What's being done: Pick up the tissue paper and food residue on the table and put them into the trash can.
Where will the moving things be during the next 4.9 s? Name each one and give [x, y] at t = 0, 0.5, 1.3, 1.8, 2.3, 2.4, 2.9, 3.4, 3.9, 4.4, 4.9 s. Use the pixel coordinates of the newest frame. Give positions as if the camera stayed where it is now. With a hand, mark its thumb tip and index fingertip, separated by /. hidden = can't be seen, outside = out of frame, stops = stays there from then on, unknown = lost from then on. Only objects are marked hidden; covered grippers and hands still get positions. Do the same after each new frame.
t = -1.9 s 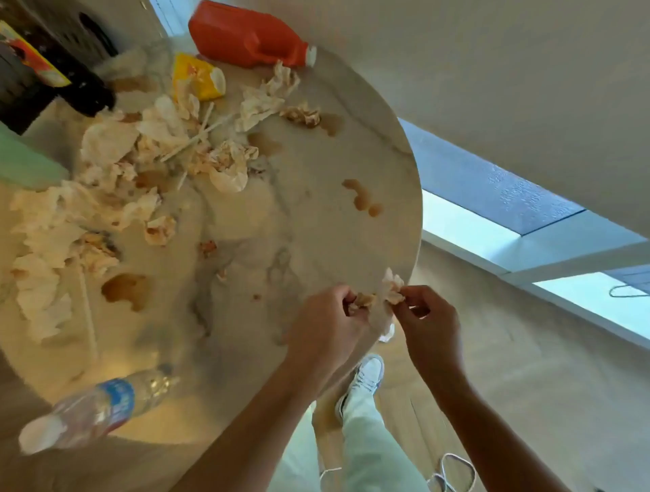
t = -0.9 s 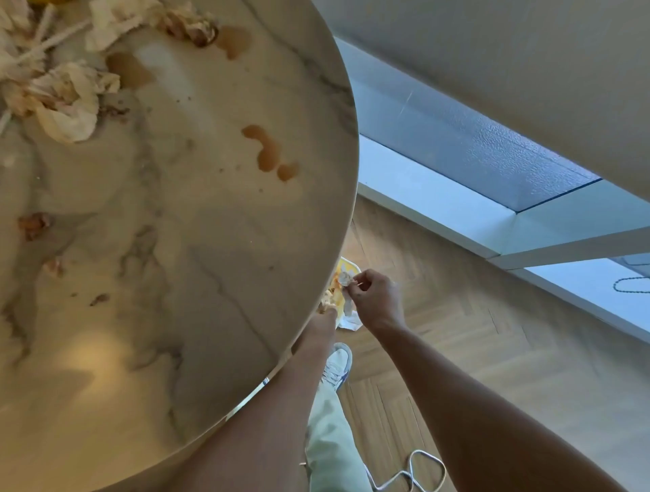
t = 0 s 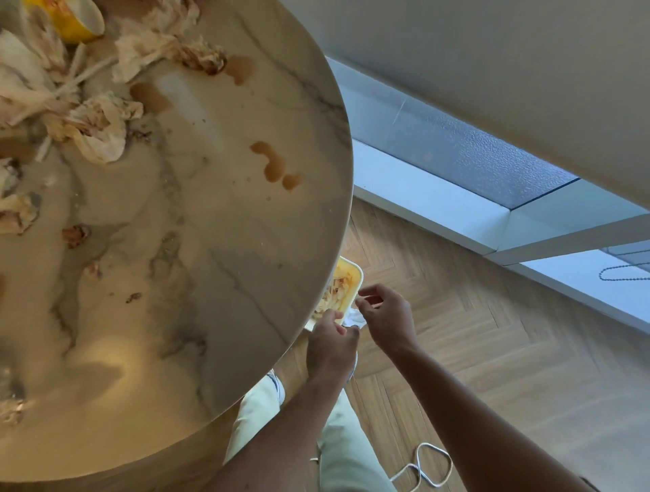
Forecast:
crumpled stained tissue: [99, 134] [99, 134] [80, 128] [62, 211] [55, 232] [73, 233] [114, 259] [212, 273] [385, 281] [347, 288] [340, 281]
small crumpled tissue ball: [14, 214] [14, 214] [14, 214] [14, 214] [14, 214] [17, 215] [32, 218] [45, 227] [368, 338] [330, 310] hidden
left hand: [353, 323]/[343, 311] [273, 295]/[269, 278] [110, 162]/[117, 157] [40, 216]/[35, 221] outside outside [18, 226]/[21, 216] [39, 240]/[29, 235] [373, 350]/[368, 354] [337, 316]/[338, 318] [333, 302]/[323, 304]
right hand: [359, 298]/[358, 294] [314, 286]/[309, 280] [197, 287]/[180, 285] [50, 255]/[63, 214] [67, 243]/[65, 228] [82, 247]/[83, 230] [124, 271]/[126, 258] [230, 285]/[228, 275] [400, 286]/[401, 284] [353, 286]/[354, 286] [352, 295]/[351, 285]

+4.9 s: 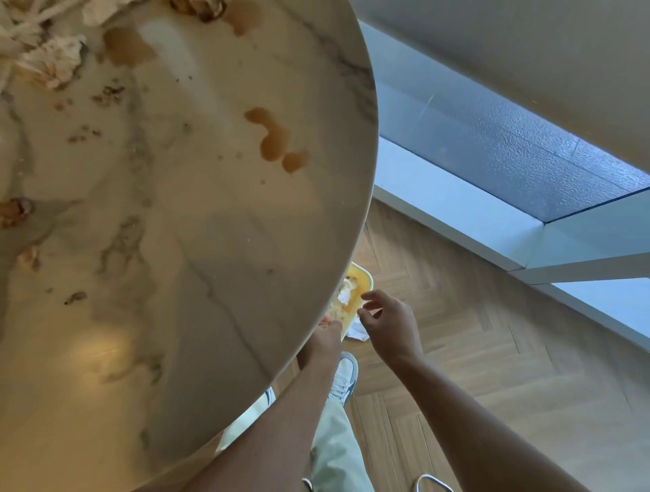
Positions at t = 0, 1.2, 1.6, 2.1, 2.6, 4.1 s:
reddish-brown food scrap: [14, 212] [14, 212] [14, 212] [14, 212] outside hidden
small pale food scrap: [29, 258] [29, 258] [29, 258] [31, 255] [56, 250] [263, 326]
sauce-stained tissue wad: outside outside outside outside outside [87, 344]
left hand: [336, 316]/[324, 316] outside outside/[1, 181] outside outside [105, 368]/[101, 367]
right hand: [360, 309]/[359, 297] [67, 342]/[52, 325] outside outside/[2, 231] [25, 263]/[15, 263] [222, 333]/[210, 333]

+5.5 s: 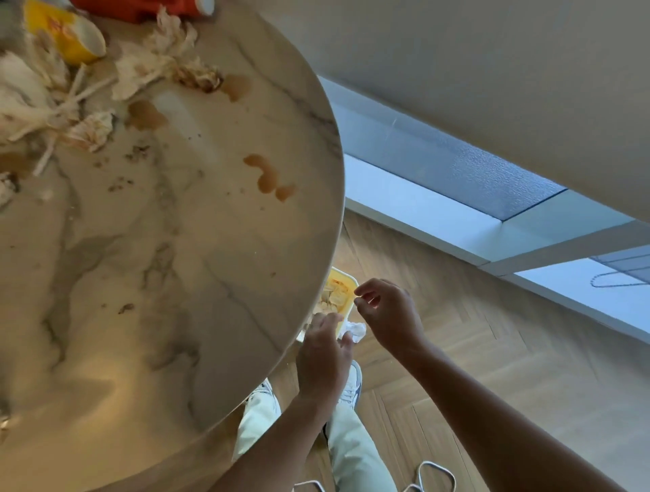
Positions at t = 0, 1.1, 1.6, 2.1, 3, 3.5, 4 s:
clear plastic water bottle: hidden outside outside [124, 71] [265, 56] stops
red-stained crumpled tissue: [89, 131] [89, 131] [89, 131] [89, 131] [89, 131] [72, 137] outside
brown-soaked tissue wad: [197, 74] [197, 74] [197, 74] [197, 74] [197, 74] [197, 74] [177, 75]
left hand: [347, 332]/[343, 318] outside outside outside [69, 138]/[58, 113] [57, 153]/[54, 149] outside
right hand: [357, 301]/[354, 295] outside outside [45, 76]/[109, 50] [224, 87]/[278, 61] [143, 79]/[151, 73] [179, 64]/[189, 67]

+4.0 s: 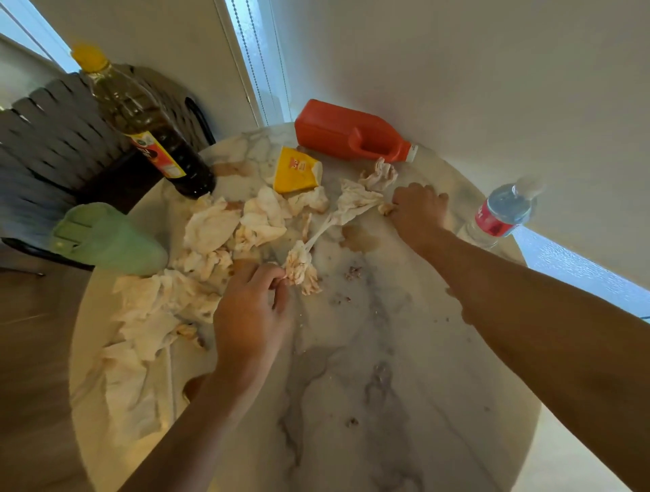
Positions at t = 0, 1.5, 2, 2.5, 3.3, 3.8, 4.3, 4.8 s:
red-stained crumpled tissue: [299, 264] [484, 455] [454, 430] hidden hidden hidden hidden hidden
brown-soaked tissue wad: [387, 208] [505, 412] hidden hidden hidden hidden hidden hidden
large white tissue: [129, 391] hidden hidden hidden [120, 367] [134, 396] outside [252, 491]
single white straw: [171, 383] [171, 383] [171, 383] [171, 383] [171, 383] [171, 383] [171, 383] [176, 403]
left hand: [282, 284]/[281, 280] [484, 460]/[486, 460] [465, 437]/[461, 428] outside [153, 424]/[146, 399] [128, 438]/[125, 435] outside [172, 407]/[160, 420]
right hand: [398, 204]/[398, 202] [503, 418]/[511, 418] [489, 411]/[489, 398] [575, 472]/[568, 462] [326, 464]/[318, 458] [266, 481]/[259, 474] outside/[185, 489] outside/[254, 481]

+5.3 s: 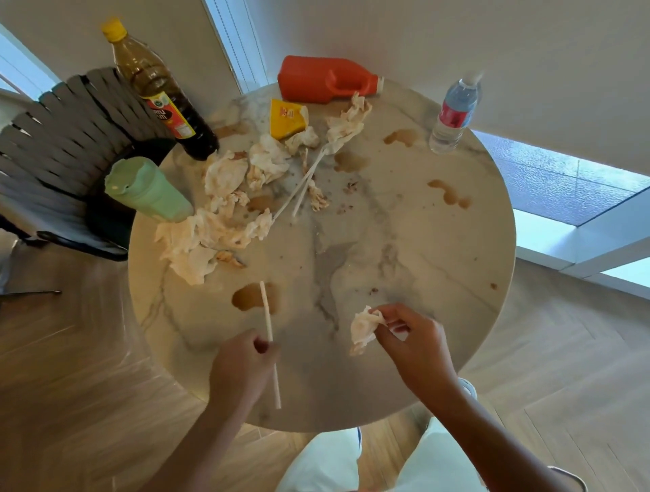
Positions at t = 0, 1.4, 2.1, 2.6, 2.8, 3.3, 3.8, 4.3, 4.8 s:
large white tissue: [365, 328] [497, 300] [489, 287] hidden hidden hidden hidden hidden hidden
single white straw: [270, 343] [469, 299] hidden hidden hidden hidden hidden hidden hidden
bunch of white straws: [304, 182] [304, 182] [304, 182] [304, 182] [304, 182] [310, 169] [311, 173] [373, 210] [491, 235]
left hand: [278, 341]/[272, 354] [479, 311]/[473, 311] [517, 311]/[508, 307] [466, 285]/[457, 293] [366, 266]/[361, 272] [303, 192]/[289, 197] [305, 195]/[295, 199] [365, 231]/[357, 233] [410, 243]/[406, 245]
right hand: [369, 324]/[369, 315] [502, 295]/[499, 295] [511, 294]/[505, 285] [509, 281]/[504, 274] [463, 279]/[461, 271] [418, 283]/[413, 279] [406, 272]/[401, 269] [376, 213]/[371, 214] [478, 224]/[465, 234]

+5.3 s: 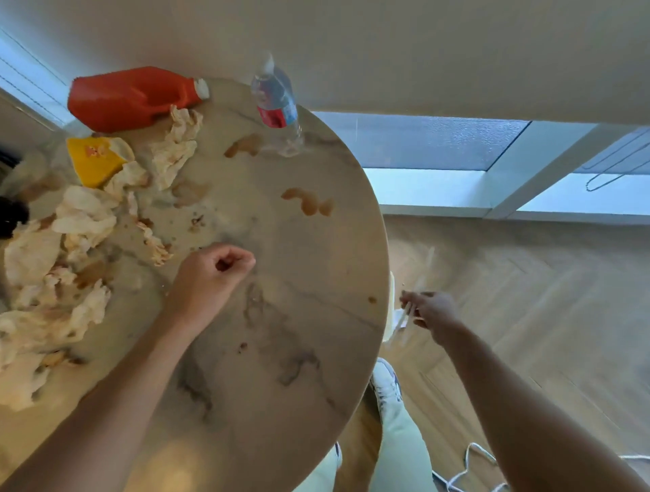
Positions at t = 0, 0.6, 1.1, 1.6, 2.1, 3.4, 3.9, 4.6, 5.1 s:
thin stained tissue strip: [153, 243] [153, 243] [153, 243] [153, 245] [193, 283] [329, 240] [432, 260] [398, 283] hidden
long crumpled white tissue: [172, 160] [172, 160] [172, 160] [172, 160] [172, 160] [299, 218] [406, 256] [391, 276] hidden
left hand: [252, 258]/[254, 258] [243, 265]/[246, 262] [205, 262]/[210, 264] [153, 246]/[152, 240] [190, 277]/[191, 275] [292, 233]/[287, 223] [411, 271]/[394, 261] [357, 230]/[347, 220] [341, 244]/[330, 233]
right hand: [400, 294]/[400, 303] [384, 297]/[406, 305] [386, 234]/[387, 239] [309, 268]/[307, 268] [173, 299]/[178, 276] [326, 241]/[323, 251] [407, 255]/[402, 263] [390, 282]/[394, 293] [404, 271]/[408, 268]

